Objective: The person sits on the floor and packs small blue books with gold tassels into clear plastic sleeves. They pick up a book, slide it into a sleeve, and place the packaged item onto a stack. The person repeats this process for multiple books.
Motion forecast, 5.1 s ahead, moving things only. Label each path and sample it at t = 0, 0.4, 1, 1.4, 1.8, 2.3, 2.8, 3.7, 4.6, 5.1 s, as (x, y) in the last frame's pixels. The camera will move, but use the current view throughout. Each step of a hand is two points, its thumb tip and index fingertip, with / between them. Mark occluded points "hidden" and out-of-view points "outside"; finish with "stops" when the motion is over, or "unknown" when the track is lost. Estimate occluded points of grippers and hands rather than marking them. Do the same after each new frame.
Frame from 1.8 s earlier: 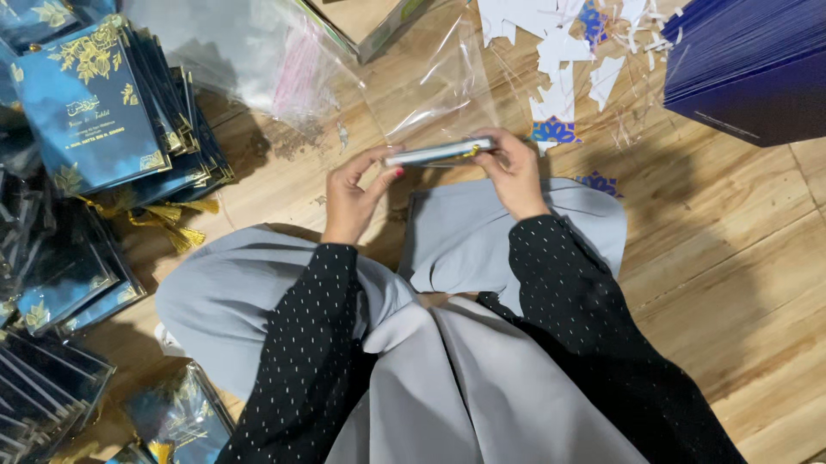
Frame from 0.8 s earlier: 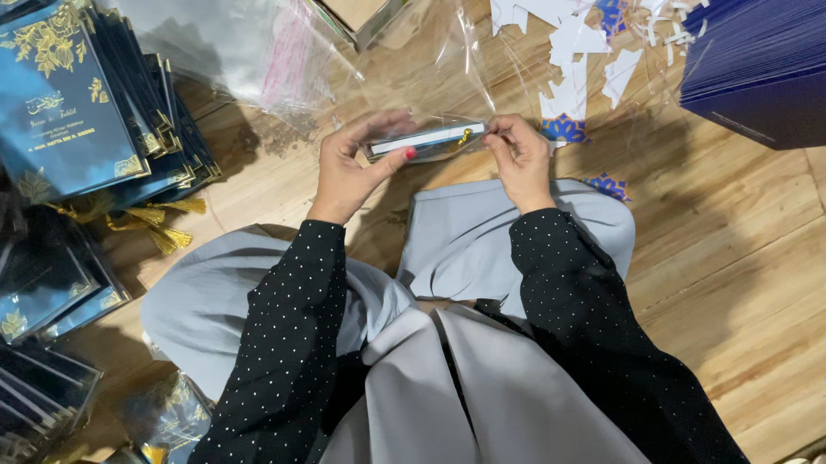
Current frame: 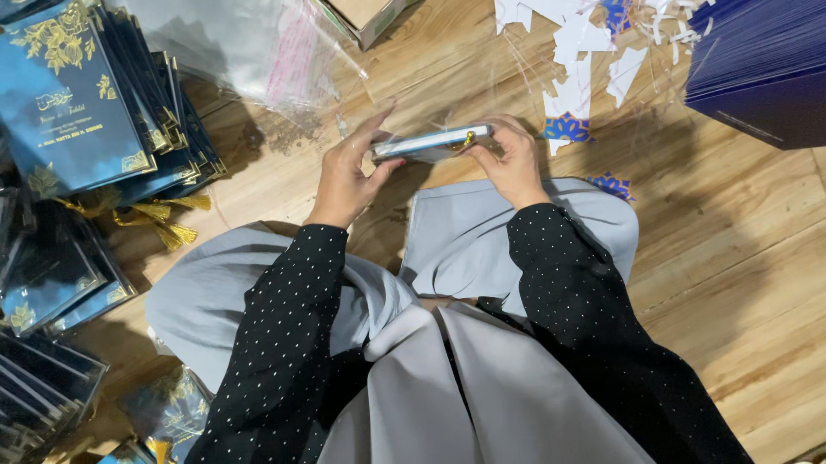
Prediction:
blue book with gold tassel: (431, 143) (428, 136) (418, 150) (462, 176) (459, 169) (443, 179) (415, 191) (359, 171) (424, 190) (427, 185)
clear plastic sleeve: (423, 113) (420, 118) (399, 152) (418, 220) (443, 207) (434, 216) (418, 223) (380, 209) (427, 218) (429, 210)
left hand: (406, 158)/(393, 104) (405, 159)/(394, 131) (382, 171)/(388, 171) (407, 194)/(379, 154) (398, 193)/(397, 173) (360, 199)/(382, 194) (317, 202)/(364, 184) (280, 150)/(302, 149) (370, 191)/(382, 185) (387, 176)/(366, 148)
right hand: (464, 147)/(473, 136) (462, 145)/(468, 138) (450, 160)/(456, 145) (487, 179)/(486, 151) (544, 160)/(494, 163) (510, 155)/(501, 137) (484, 146)/(479, 150) (440, 174)/(440, 167) (498, 160)/(472, 153) (471, 154)/(490, 126)

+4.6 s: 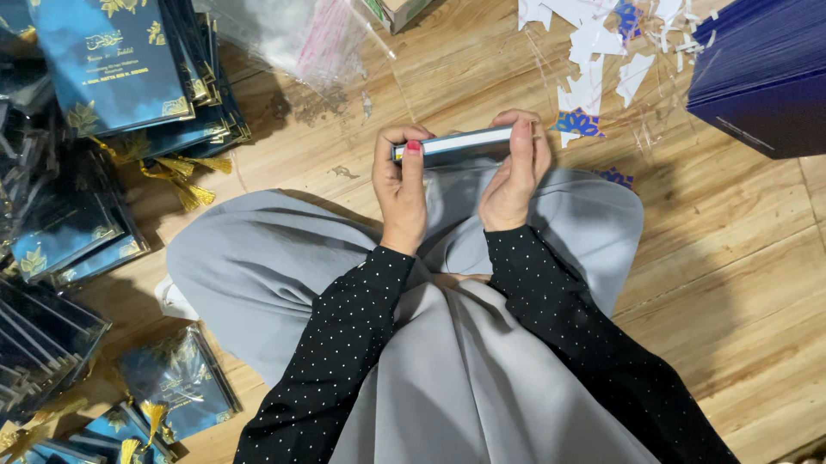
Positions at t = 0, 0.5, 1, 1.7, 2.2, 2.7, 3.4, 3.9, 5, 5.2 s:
blue book with gold tassel: (458, 147) (454, 151) (465, 162) (459, 165) (463, 164) (450, 165) (447, 160) (433, 162) (440, 133) (445, 132)
clear plastic sleeve: (458, 174) (454, 176) (461, 186) (462, 184) (461, 175) (429, 140) (447, 163) (433, 162) (440, 133) (446, 129)
left hand: (411, 140)/(420, 137) (419, 139)/(403, 109) (439, 153)/(426, 138) (436, 161)/(427, 141) (435, 162)/(432, 143) (467, 206)/(455, 143) (448, 169)/(436, 143) (443, 162)/(434, 143) (423, 125)/(425, 121) (444, 121)/(448, 118)
right hand: (529, 122)/(502, 119) (497, 126)/(516, 100) (508, 142)/(503, 136) (467, 153)/(466, 133) (466, 141)/(465, 143) (462, 141)/(474, 144) (457, 137)/(443, 124) (439, 134)/(418, 117) (446, 123)/(455, 122) (454, 127)/(466, 127)

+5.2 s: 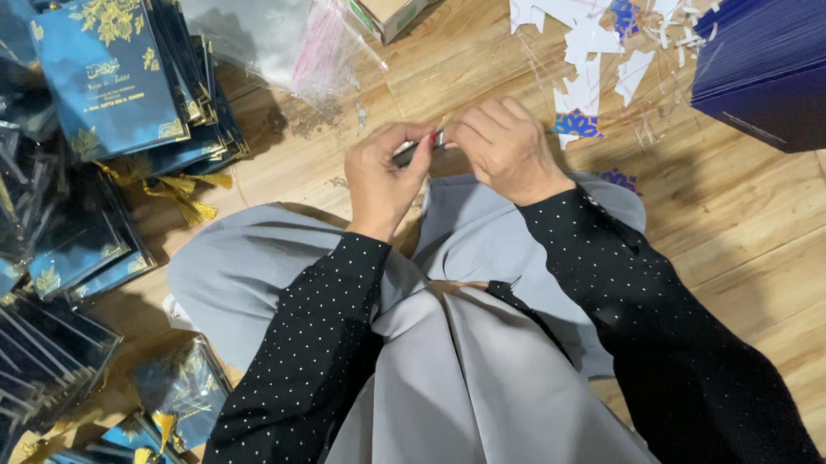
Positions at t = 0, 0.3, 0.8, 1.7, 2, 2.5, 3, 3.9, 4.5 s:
blue book with gold tassel: (432, 144) (437, 144) (439, 146) (433, 173) (419, 171) (437, 181) (429, 184) (433, 178) (429, 162)
clear plastic sleeve: (432, 142) (440, 140) (441, 142) (450, 164) (428, 161) (440, 156) (428, 159) (432, 153) (429, 136)
left hand: (430, 134)/(435, 130) (438, 131)/(443, 130) (427, 149)/(421, 129) (404, 160)/(404, 162) (383, 155)/(382, 156) (396, 172)/(387, 147) (378, 146)/(375, 137) (393, 102)/(390, 107) (386, 82)/(391, 82)
right hand: (440, 140)/(453, 138) (451, 138)/(466, 139) (471, 139)/(475, 138) (477, 174)/(532, 115) (457, 167)/(462, 155) (502, 121)/(485, 131) (485, 117)/(478, 115) (467, 87)/(462, 94) (465, 59)/(467, 50)

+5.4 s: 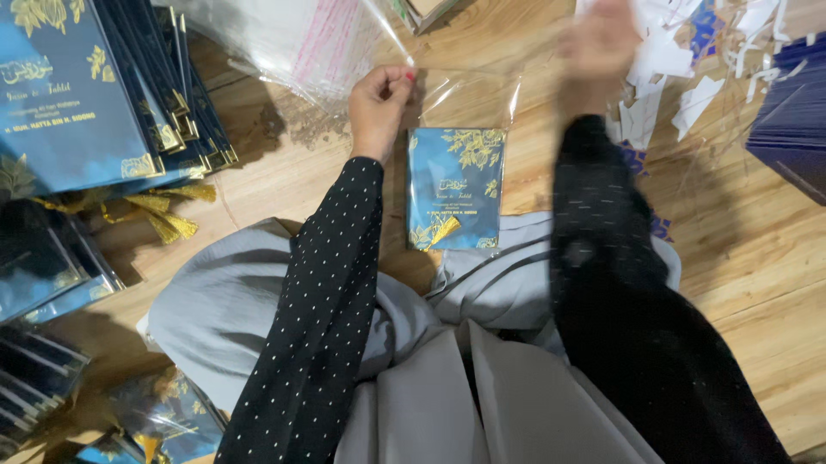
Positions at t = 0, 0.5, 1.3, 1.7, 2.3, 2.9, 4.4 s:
blue book with gold tassel: (456, 188) (467, 190) (475, 252) (462, 224) (499, 203) (459, 226) (452, 220)
clear plastic sleeve: (458, 160) (472, 162) (477, 236) (466, 202) (505, 189) (460, 205) (452, 193)
left hand: (407, 78)/(415, 74) (423, 108)/(429, 113) (427, 214)/(425, 209) (414, 159)/(418, 162) (427, 207)/(429, 202) (409, 148)/(411, 154) (413, 126)/(409, 121)
right hand: (573, 30)/(592, 13) (535, 125)/(527, 112) (551, 187)/(540, 194) (523, 145)/(518, 149) (603, 178)/(599, 184) (522, 146)/(519, 152) (490, 127)/(496, 121)

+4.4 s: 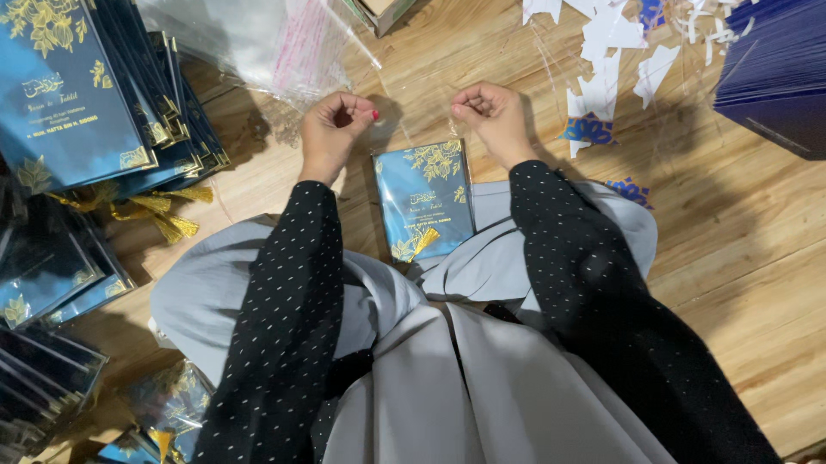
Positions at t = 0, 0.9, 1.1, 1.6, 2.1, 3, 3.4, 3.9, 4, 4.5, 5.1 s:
clear plastic sleeve: (421, 174) (425, 205) (424, 204) (425, 200) (420, 189) hidden hidden hidden hidden hidden hidden
clear plastic sleeve: hidden hidden hidden hidden hidden hidden hidden (265, 34) (270, 40) (331, 109) (387, 185)
left hand: (375, 114)/(370, 109) (392, 206)/(391, 208) (381, 224)/(383, 220) (395, 203)/(377, 198) (387, 200)/(383, 189) unknown
right hand: (450, 110)/(454, 103) (473, 191)/(478, 190) (481, 198)/(478, 197) (459, 183)/(470, 170) (471, 177)/(476, 153) (473, 179)/(474, 165) (459, 180)/(457, 167) (452, 181)/(447, 169) (450, 182)/(445, 170) (398, 198)/(438, 140) (429, 176)/(420, 170)

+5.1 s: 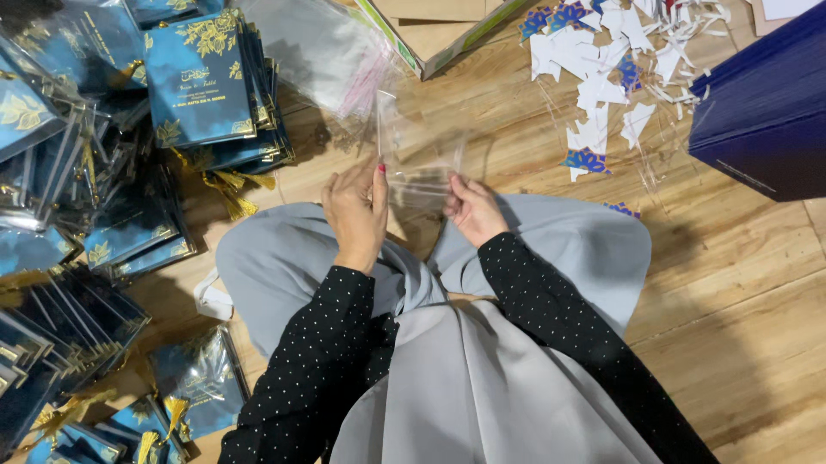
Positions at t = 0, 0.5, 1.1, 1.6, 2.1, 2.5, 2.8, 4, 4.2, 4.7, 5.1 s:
blue book with gold tassel: (199, 80) (199, 80) (201, 90) (274, 94) (483, 167) (486, 173) (499, 168) (490, 178) (477, 197) (480, 197) (472, 213)
clear plastic sleeve: (426, 155) (416, 174) (379, 177) (359, 159) (359, 159) (359, 159) (359, 159) (358, 170) (365, 166) stops
left hand: (382, 168)/(386, 161) (423, 208)/(418, 180) (210, 120)/(157, 130) (241, 96)/(223, 76) (434, 151)/(431, 135) (440, 147)/(443, 128) (452, 153)/(460, 143) (429, 194)/(420, 191) (420, 193)/(417, 189) (414, 185)/(410, 185) (411, 163)/(421, 169)
right hand: (453, 175)/(446, 173) (464, 195)/(469, 190) (448, 187)/(461, 172) (442, 167)/(475, 123) (506, 174)/(512, 166) (514, 177)/(519, 171) (534, 175)/(532, 169) (527, 139)/(529, 152) (497, 156)/(504, 169) (500, 161)/(507, 175) (488, 167)/(495, 175)

